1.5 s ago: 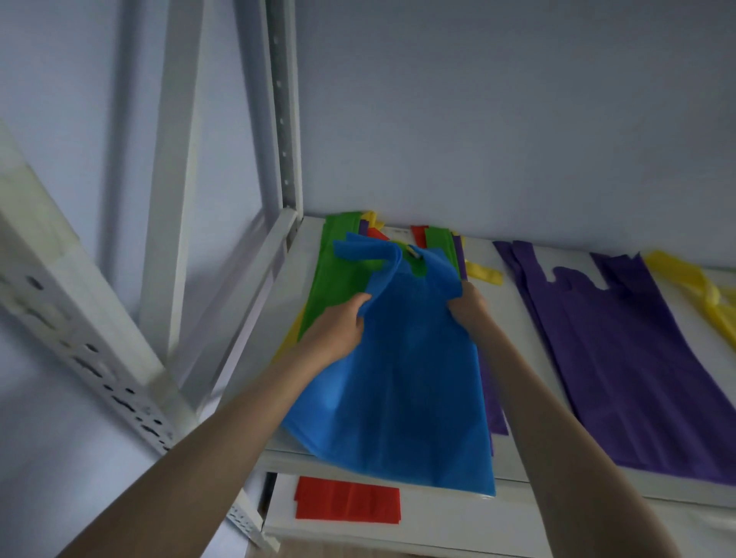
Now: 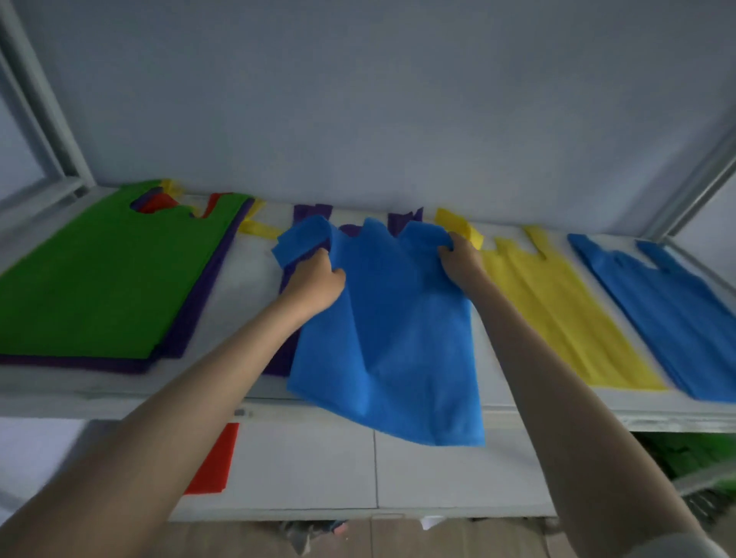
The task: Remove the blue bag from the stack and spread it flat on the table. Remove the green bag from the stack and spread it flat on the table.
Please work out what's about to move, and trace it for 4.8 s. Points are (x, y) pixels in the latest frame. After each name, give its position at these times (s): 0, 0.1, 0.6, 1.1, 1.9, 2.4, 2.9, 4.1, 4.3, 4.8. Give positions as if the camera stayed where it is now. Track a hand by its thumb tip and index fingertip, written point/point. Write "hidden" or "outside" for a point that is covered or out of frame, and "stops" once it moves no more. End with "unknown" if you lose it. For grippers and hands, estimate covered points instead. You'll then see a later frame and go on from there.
blue fabric bag: (391, 328) (432, 323) (574, 312) (703, 283) (678, 332) (685, 330) (562, 255) stops
green fabric bag: (115, 276) (115, 276) (115, 276) (115, 276) (115, 276) (115, 276) (115, 276) (115, 276) (158, 302) (197, 310)
left hand: (335, 269)/(332, 271) (385, 260)/(381, 259) (539, 246)/(540, 241) (683, 229)/(656, 219) (630, 303)/(605, 304) (634, 300)/(612, 285) (518, 275)/(507, 267) (71, 276)/(59, 254) (69, 282)/(64, 265) (63, 264)/(49, 251)
right hand: (445, 249)/(444, 240) (480, 247)/(475, 237) (612, 247)/(597, 233) outside/(723, 199) (703, 287)/(693, 286) (718, 287)/(703, 271) (571, 262)/(554, 256) (193, 253)/(213, 255) (169, 245)/(193, 238) (205, 255)/(230, 258)

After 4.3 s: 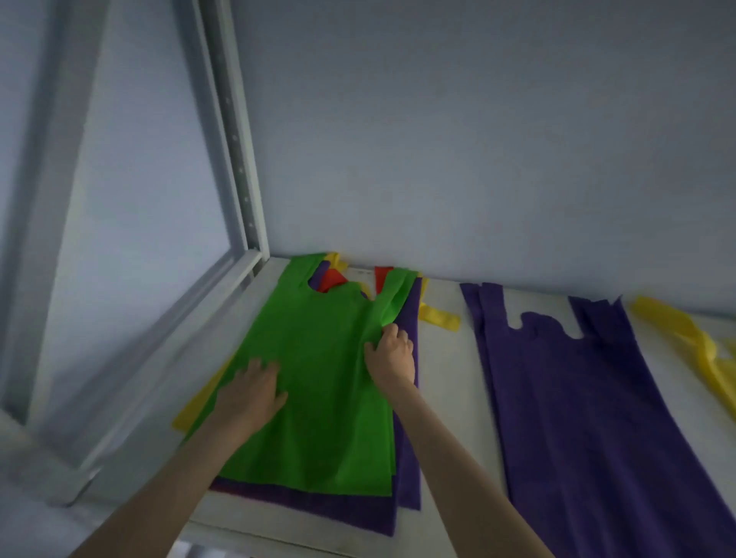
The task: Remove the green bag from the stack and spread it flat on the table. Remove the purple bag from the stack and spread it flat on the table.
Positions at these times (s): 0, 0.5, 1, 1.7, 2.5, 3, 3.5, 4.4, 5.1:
green fabric bag: (322, 380) (358, 393) (360, 405) (352, 409) outside outside outside outside outside
left hand: (288, 386)/(277, 361) (282, 364)/(263, 344) (275, 372)/(261, 353) (273, 371)/(259, 359) (351, 526)/(334, 517) outside outside (394, 538)/(385, 512) outside/(414, 553)
right hand: (372, 343)/(388, 331) (401, 352)/(418, 352) (401, 350)/(416, 354) (406, 359)/(420, 352) (551, 507)/(544, 485) outside outside (486, 531)/(494, 514) (488, 553)/(478, 557)

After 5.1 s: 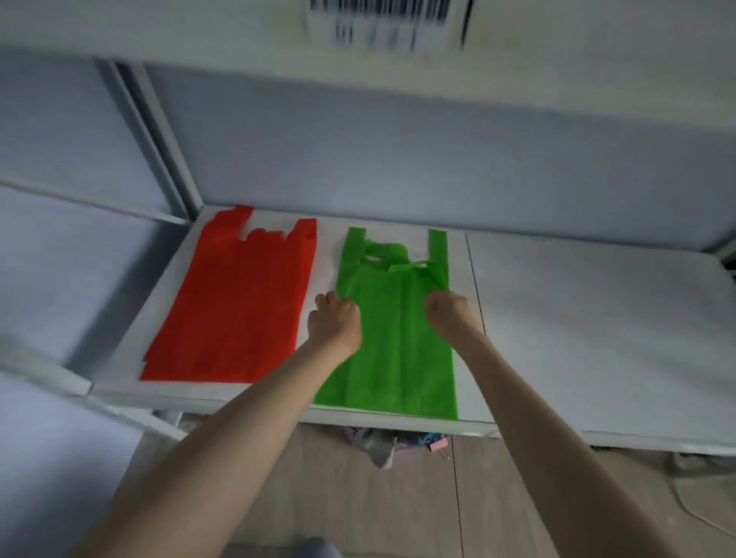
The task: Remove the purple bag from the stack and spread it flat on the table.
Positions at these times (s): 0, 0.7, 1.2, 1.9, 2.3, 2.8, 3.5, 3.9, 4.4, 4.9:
purple fabric bag: outside outside outside (197, 72) (214, 65) (223, 44) outside outside (586, 42) (587, 15)
left hand: (342, 321)/(342, 312) outside/(17, 270) unknown
right hand: (438, 305)/(427, 315) (348, 209)/(348, 318) outside outside outside outside outside outside outside outside

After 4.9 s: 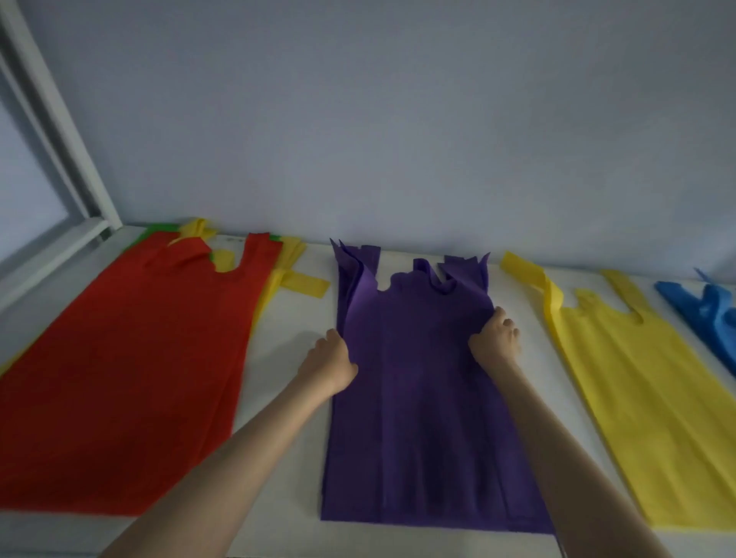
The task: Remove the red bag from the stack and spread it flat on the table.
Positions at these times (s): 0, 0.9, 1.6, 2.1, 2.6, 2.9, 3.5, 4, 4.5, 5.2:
purple fabric bag: (423, 391) (440, 367) stops
red fabric bag: (138, 368) (138, 368) (139, 375) (136, 378) (133, 382) (133, 379) (139, 382) (147, 389) (150, 389) (146, 397)
left hand: (350, 364)/(332, 343) (66, 332)/(48, 316) (56, 329)/(47, 320) (55, 336)/(52, 321) (52, 341)/(48, 322) (48, 342)/(47, 323) (45, 339)/(48, 326) (66, 345)/(57, 336) (78, 342)/(75, 344) (75, 296)/(84, 258)
right hand: (481, 340)/(496, 316) (237, 294)/(248, 293) (238, 309)/(259, 288) (229, 305)/(240, 287) (223, 312)/(240, 300) (220, 304)/(239, 289) (234, 304)/(260, 303) (232, 292)/(277, 306) (242, 299)/(270, 315) (269, 296)/(287, 286)

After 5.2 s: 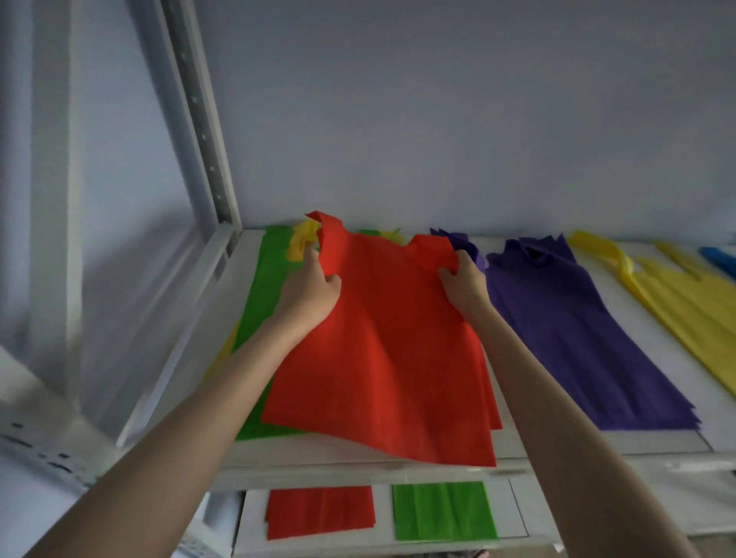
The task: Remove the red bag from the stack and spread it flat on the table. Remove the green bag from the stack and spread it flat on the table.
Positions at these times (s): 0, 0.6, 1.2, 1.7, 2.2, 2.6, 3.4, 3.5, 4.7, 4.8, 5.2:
red fabric bag: (389, 345) outside outside outside (328, 479) (326, 482) (333, 505) stops
green fabric bag: (265, 299) (265, 299) (265, 299) (265, 299) (265, 299) (265, 299) (265, 299) (265, 299) (265, 299) (265, 299) (330, 350)
left hand: (330, 271)/(317, 244) (330, 464)/(310, 438) outside outside/(295, 542) (290, 439)/(280, 432) (290, 452)/(277, 444) (321, 497)/(317, 507) (327, 511)/(329, 530) (273, 348)/(251, 335) (261, 348)/(238, 336) (274, 323)/(241, 311)
right hand: (447, 267)/(450, 260) (488, 386)/(488, 378) (473, 543)/(472, 521) (414, 489)/(418, 483) (361, 411)/(366, 406) (362, 423)/(364, 417) (381, 459)/(375, 473) (393, 471)/(389, 489) (416, 303)/(414, 303) (409, 296)/(406, 293) (376, 287)/(395, 277)

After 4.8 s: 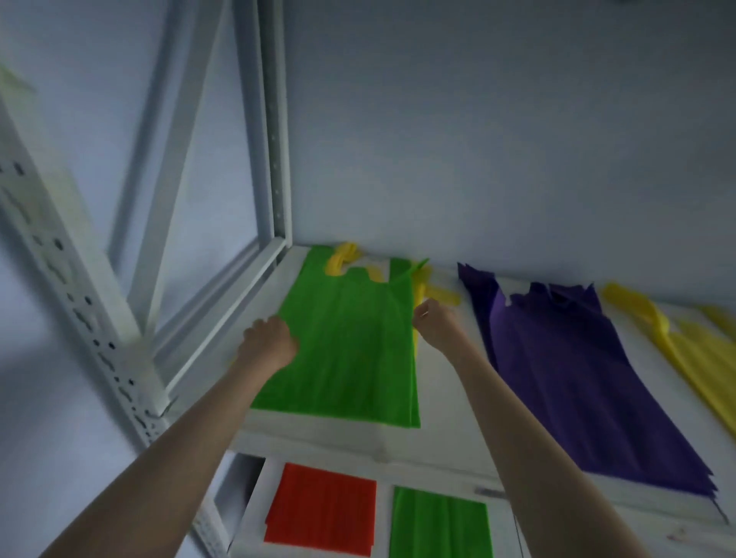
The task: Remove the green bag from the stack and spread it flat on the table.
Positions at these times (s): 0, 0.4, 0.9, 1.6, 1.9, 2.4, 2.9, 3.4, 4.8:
green fabric bag: (348, 343) (345, 350) (346, 352) (351, 352) (354, 354) (367, 355) (373, 365) (381, 378) outside
left hand: (288, 336)/(272, 325) (303, 322)/(279, 309) (306, 327)/(289, 310) (307, 322)/(290, 307) (303, 318)/(282, 308) (307, 326)/(294, 313) (309, 332)/(327, 309) (321, 337)/(321, 314) outside
right hand: (422, 314)/(421, 313) (397, 307)/(417, 302) (388, 296)/(404, 290) (385, 306)/(393, 305) (401, 307)/(414, 305) (410, 314)/(418, 312) (413, 311)/(413, 310) (424, 317)/(428, 308) outside

